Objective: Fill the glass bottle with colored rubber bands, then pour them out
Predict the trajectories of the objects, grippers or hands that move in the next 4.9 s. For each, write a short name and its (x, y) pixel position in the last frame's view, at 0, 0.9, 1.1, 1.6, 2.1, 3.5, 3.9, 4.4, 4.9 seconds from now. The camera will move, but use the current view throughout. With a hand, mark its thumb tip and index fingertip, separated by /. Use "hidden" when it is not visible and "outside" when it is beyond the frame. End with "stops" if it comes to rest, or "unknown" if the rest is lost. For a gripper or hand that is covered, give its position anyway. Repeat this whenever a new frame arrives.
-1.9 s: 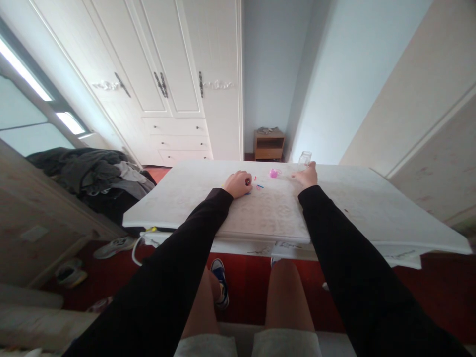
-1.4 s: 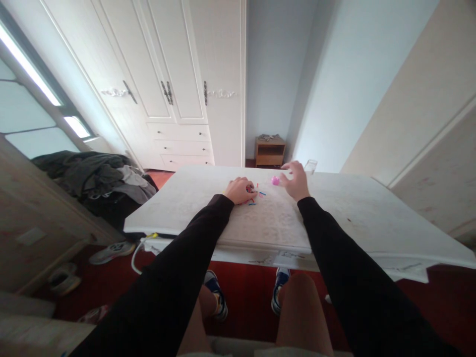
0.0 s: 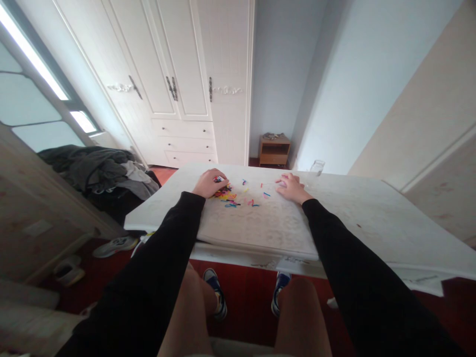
bunch of colored rubber bands: (225, 192) (221, 189) (223, 192) (224, 189) (217, 180) (221, 183) (225, 193) stops
left hand: (228, 182)/(226, 182) (223, 174)/(220, 179) (222, 175)/(222, 178) (234, 195)/(228, 190) (221, 174)/(218, 178) (223, 180)/(224, 181) (225, 180)/(224, 179) (226, 189)/(223, 189) (222, 175)/(221, 180)

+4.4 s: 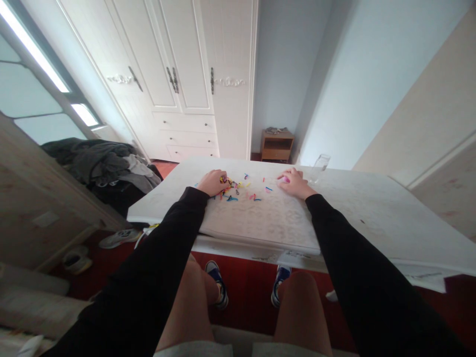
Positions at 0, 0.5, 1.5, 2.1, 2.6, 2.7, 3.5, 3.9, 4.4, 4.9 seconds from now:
bunch of colored rubber bands: (226, 184) (225, 184) (222, 177) (228, 186) (219, 186) (219, 185) (218, 185) (204, 183) (211, 183) (219, 184)
left hand: (227, 183)/(225, 183) (224, 169)/(223, 174) (227, 172)/(226, 172) (226, 174)/(228, 171) (273, 191)/(276, 185) (265, 188)/(267, 184) (265, 185)/(265, 178) (228, 182)/(229, 180) (238, 194)/(244, 186) (225, 188)/(228, 180)
right hand: (280, 184)/(277, 181) (280, 184)/(277, 181) (271, 188)/(268, 182) (267, 184)/(265, 184) (281, 176)/(279, 175) stops

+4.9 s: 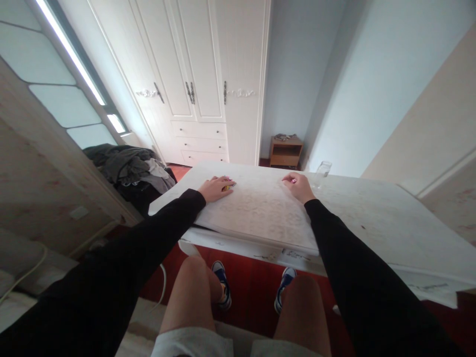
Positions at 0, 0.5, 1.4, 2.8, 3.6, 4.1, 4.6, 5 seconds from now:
left hand: (232, 190)/(235, 184) (226, 178)/(226, 180) (228, 184)/(226, 180) (226, 178)/(226, 179) (226, 175)/(226, 179) (226, 179)/(225, 177) (231, 185)/(226, 187) (226, 176)/(225, 177)

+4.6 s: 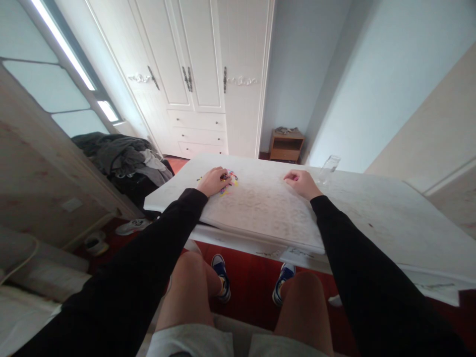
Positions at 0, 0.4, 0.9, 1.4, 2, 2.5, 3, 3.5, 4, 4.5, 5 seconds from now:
left hand: (232, 178)/(226, 180) (226, 169)/(225, 169) (226, 173)/(226, 170) (233, 182)/(229, 183) (225, 168)/(223, 169) (233, 186)/(230, 180) (227, 169)/(225, 169) (227, 185)/(229, 179) (223, 172)/(224, 172) (226, 174)/(225, 174) (231, 182)/(228, 183)

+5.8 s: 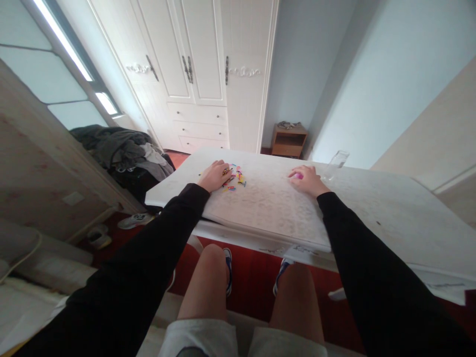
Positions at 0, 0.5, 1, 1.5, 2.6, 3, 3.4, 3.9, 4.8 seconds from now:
pink bottle cap: (300, 176) (301, 174) hidden hidden (316, 171) stops
left hand: (232, 172)/(228, 176) (227, 167)/(227, 167) (231, 171)/(232, 168) (238, 178)/(243, 174) (246, 173)/(247, 170) (249, 173)/(247, 174) (246, 173)/(244, 175) (250, 174)/(249, 174) (250, 153)/(254, 154)
right hand: (292, 180)/(288, 179) (294, 179)/(295, 172) (294, 180)/(296, 171) (294, 180)/(292, 176) (292, 181)/(291, 178) (291, 181)/(289, 179) (293, 181)/(291, 178) (292, 180)/(290, 178) (287, 180)/(285, 180)

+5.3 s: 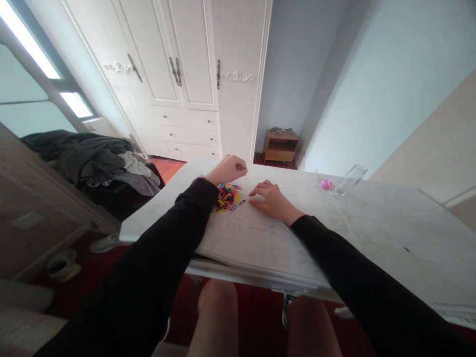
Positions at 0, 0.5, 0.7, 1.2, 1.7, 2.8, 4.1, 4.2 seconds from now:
single dark rubber band: (242, 202) (269, 181) (263, 181) (259, 182) (258, 183) hidden hidden hidden
left hand: (245, 171)/(245, 175) (245, 168)/(245, 172) (246, 168)/(245, 172) (247, 170)/(246, 174) (240, 177)/(242, 180) (230, 179)/(230, 181) stops
right hand: (250, 201)/(249, 199) (270, 182)/(269, 185) (267, 183)/(265, 184) (263, 184)/(261, 184) (263, 185)/(260, 184) (251, 192)/(246, 194) (253, 188)/(258, 199) (255, 182)/(259, 195)

